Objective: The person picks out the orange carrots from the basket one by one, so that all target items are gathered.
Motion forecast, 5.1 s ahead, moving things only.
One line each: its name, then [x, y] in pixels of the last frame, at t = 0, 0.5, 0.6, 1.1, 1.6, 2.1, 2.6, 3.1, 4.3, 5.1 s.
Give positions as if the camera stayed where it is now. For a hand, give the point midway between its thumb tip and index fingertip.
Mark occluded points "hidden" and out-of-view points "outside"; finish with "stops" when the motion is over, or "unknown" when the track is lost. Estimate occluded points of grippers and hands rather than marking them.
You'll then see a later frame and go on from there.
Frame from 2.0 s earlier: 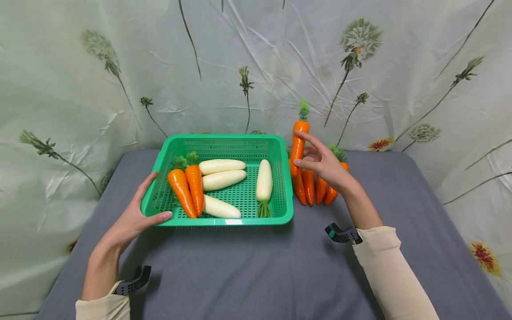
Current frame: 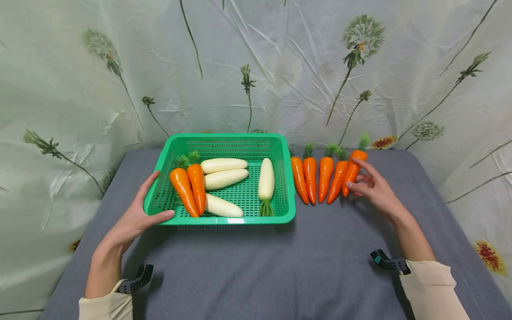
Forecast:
orange carrot: [353, 171] [351, 179] stops
right hand: [350, 171] [346, 178] [346, 178] [343, 180] [348, 182] [347, 183] [350, 179] [338, 172] [306, 163] [281, 168]

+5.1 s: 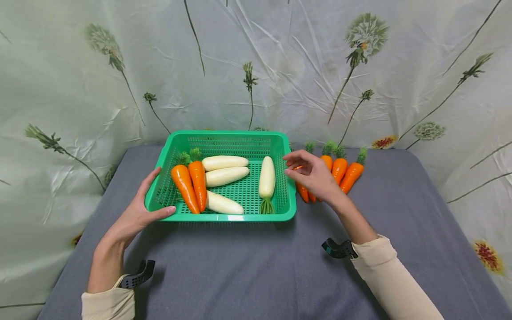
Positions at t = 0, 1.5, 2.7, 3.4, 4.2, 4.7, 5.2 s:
orange carrot: [198, 184] [198, 184] [198, 184] [198, 184] [201, 183] [208, 178] [215, 175]
right hand: [283, 167] [236, 178] [209, 183] [201, 188] [195, 191] [201, 184] [208, 180]

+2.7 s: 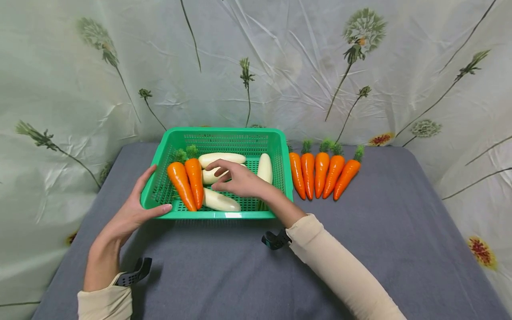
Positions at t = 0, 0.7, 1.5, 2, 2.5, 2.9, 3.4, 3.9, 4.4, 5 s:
orange carrot: [195, 181] [195, 181] [198, 181] [204, 176] [211, 172] [226, 168] [239, 159] [251, 155] [262, 153] [277, 151]
right hand: [206, 180] [197, 186] [192, 188] [197, 181] [205, 178] [218, 175] [232, 165] [245, 159] [257, 158] [273, 156]

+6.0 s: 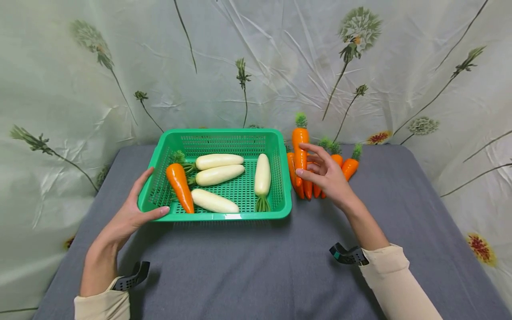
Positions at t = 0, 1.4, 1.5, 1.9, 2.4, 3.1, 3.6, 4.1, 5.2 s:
orange carrot: [300, 154] [340, 166] [341, 168] [350, 170] [357, 175] [356, 180] stops
right hand: [297, 158] [337, 169] [339, 170] [348, 174] [353, 177] [352, 182] [349, 184] [350, 183] [330, 173]

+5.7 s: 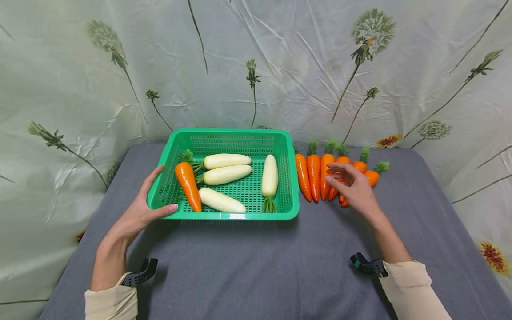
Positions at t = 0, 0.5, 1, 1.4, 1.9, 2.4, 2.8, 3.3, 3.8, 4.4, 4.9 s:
right hand: [325, 173] [314, 169] [304, 166] [296, 166] [284, 171] [273, 174] [265, 176] [249, 175] [233, 176] [218, 185] [204, 189]

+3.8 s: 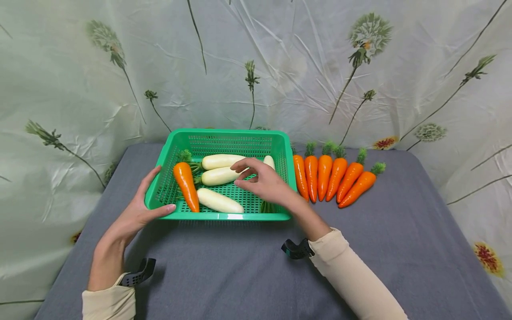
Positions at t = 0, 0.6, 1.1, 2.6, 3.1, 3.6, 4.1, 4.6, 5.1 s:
orange carrot: [186, 184] [186, 184] [186, 184] [186, 184] [186, 183] [184, 181] [191, 182] [195, 178] [200, 170]
right hand: [231, 177] [216, 185] [202, 189] [183, 196] [183, 195] [185, 186] [184, 190] [186, 188] [193, 182]

